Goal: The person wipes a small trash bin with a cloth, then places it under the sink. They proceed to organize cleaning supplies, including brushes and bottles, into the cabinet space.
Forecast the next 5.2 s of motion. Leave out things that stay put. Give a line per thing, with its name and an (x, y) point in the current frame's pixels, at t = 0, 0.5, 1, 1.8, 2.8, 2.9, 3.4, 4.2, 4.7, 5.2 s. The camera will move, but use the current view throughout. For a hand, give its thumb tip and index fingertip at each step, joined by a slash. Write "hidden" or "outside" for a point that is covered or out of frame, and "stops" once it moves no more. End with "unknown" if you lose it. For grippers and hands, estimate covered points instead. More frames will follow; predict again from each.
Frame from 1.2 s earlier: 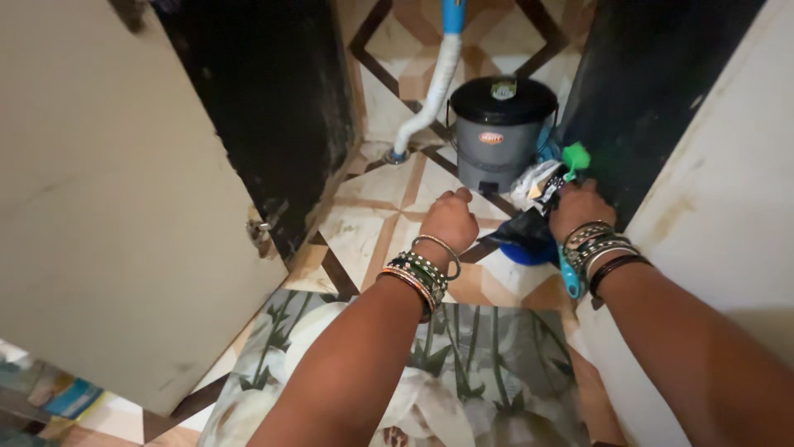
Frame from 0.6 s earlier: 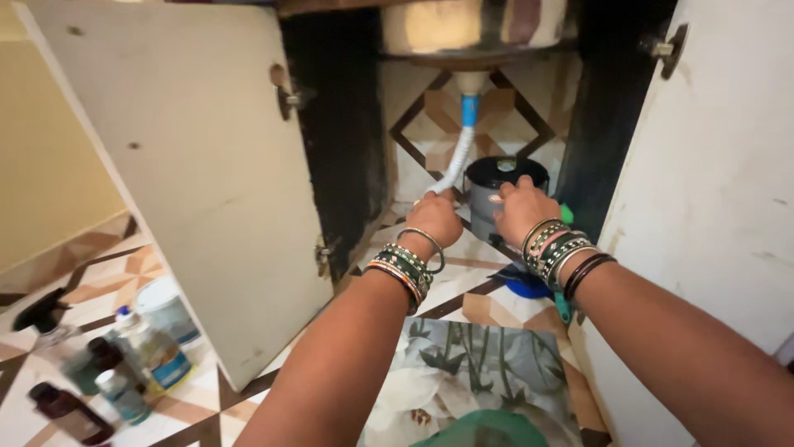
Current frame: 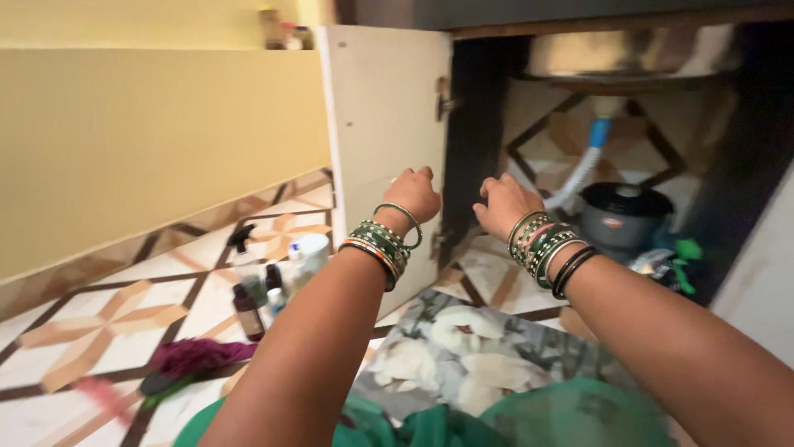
pink bottle brush with green handle: (105, 400) (105, 400) (105, 400) (98, 388) (117, 376) (132, 371) (211, 341) (377, 278) (461, 241) (539, 206)
purple cloth: (198, 356) (198, 356) (198, 356) (164, 356) (184, 364) (193, 361) stops
left hand: (430, 194)/(427, 177) (262, 234)/(259, 221) (184, 290)/(173, 274) (137, 368)/(125, 369) (109, 366)/(116, 370) (130, 349)/(128, 351) (191, 268)/(197, 267) (374, 232)/(379, 231) (475, 229)/(478, 229) (569, 239)/(576, 235)
right hand: (477, 210)/(486, 196) (300, 248)/(309, 234) (214, 303)/(224, 291) (166, 367)/(170, 352) (165, 358)/(176, 349) (162, 345)/(176, 329) (201, 271)/(208, 262) (377, 217)/(383, 218) (499, 221)/(495, 227) (594, 269)/(582, 256)

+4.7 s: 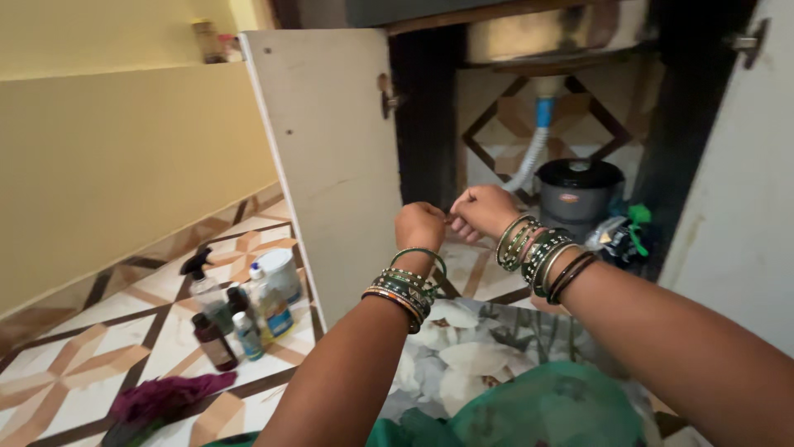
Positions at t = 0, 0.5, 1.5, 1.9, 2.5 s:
pink bottle brush with green handle: (423, 228) (514, 183) (610, 204) (606, 206) (617, 213)
left hand: (437, 217)/(440, 217) (529, 216)/(534, 212) (545, 252)/(549, 250) (538, 258)/(541, 257) (533, 271)/(536, 273)
right hand: (459, 205)/(455, 212) (555, 242)/(543, 231) (627, 261)/(622, 252) (618, 258)/(615, 248) (634, 249)/(634, 243)

